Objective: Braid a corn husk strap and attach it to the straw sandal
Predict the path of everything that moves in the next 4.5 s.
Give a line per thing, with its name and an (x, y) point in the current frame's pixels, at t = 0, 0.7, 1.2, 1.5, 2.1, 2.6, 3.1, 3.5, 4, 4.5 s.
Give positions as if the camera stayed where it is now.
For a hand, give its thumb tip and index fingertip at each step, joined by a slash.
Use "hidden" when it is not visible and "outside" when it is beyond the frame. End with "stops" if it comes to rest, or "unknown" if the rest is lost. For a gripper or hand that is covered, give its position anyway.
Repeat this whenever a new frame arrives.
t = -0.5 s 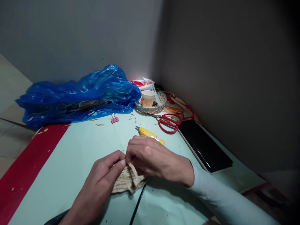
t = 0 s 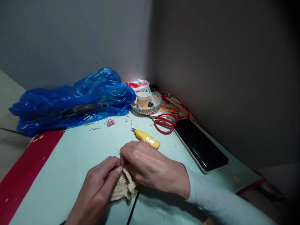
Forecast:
woven straw sandal: (123, 186) (105, 155) (114, 159) (119, 155) (113, 153) (111, 154) (115, 150) (112, 153) (114, 150) (107, 146)
right hand: (128, 166)/(126, 168) (126, 129)/(123, 128) (120, 139)/(119, 149) (123, 131)/(123, 143) (127, 131)/(121, 135) (113, 151)/(115, 146) (120, 144)/(120, 143) (112, 147)/(113, 146) (119, 144)/(117, 138) (124, 130)/(126, 132)

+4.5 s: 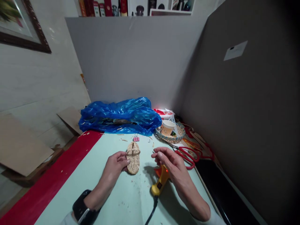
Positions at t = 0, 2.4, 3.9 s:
woven straw sandal: (133, 158) (117, 146) (128, 158)
left hand: (130, 154)/(131, 154) (117, 148)/(117, 143) (127, 163)/(120, 167)

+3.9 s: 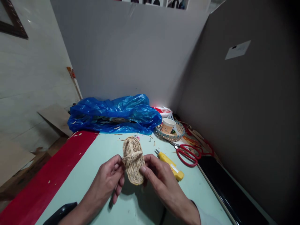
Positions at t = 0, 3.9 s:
woven straw sandal: (134, 161) (131, 167)
left hand: (132, 166)/(124, 171) (140, 192)/(141, 205)
right hand: (140, 165)/(137, 169) (139, 201)/(142, 198)

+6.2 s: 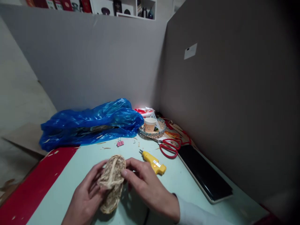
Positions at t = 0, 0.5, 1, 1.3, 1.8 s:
woven straw sandal: (112, 183) (117, 158) (113, 143) (101, 160) (98, 176)
yellow hot glue gun: (154, 162) (154, 162) (154, 162) (151, 162) (160, 166)
left hand: (107, 177)/(106, 163) (123, 153)/(124, 146) (121, 146)/(119, 134) (109, 158)/(111, 148) (107, 170)/(108, 162)
right hand: (122, 170)/(118, 176) (162, 146)/(164, 156) (146, 178)/(150, 163) (148, 176)/(147, 171) (155, 186)/(158, 191)

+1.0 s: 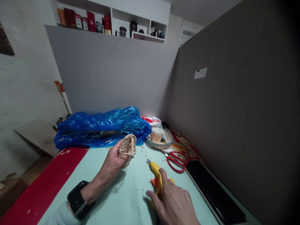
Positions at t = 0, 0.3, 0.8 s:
woven straw sandal: (127, 150) (116, 165) (110, 180)
yellow hot glue gun: (158, 174) (159, 173) (168, 179)
left hand: (134, 154)/(132, 142) (123, 164)/(123, 154) (119, 176)/(119, 167)
right hand: (153, 189)/(157, 174) (156, 188)/(154, 182) (165, 198)/(166, 204)

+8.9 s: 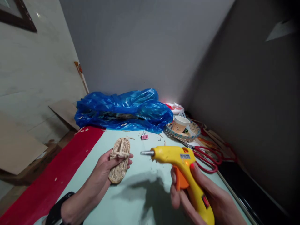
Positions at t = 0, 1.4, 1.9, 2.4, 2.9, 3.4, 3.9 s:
woven straw sandal: (120, 161) (167, 145) (162, 148) (165, 152) (165, 159) (167, 161) (180, 168)
yellow hot glue gun: (180, 160) (203, 169) stops
left hand: (129, 155)/(126, 148) (179, 141)/(172, 135) (171, 138)/(170, 132) (174, 142)/(177, 142) (173, 144)/(177, 147) (177, 147)/(179, 149) (188, 160)/(187, 162)
right hand: (187, 161)/(170, 196) (182, 120)/(180, 116) unknown

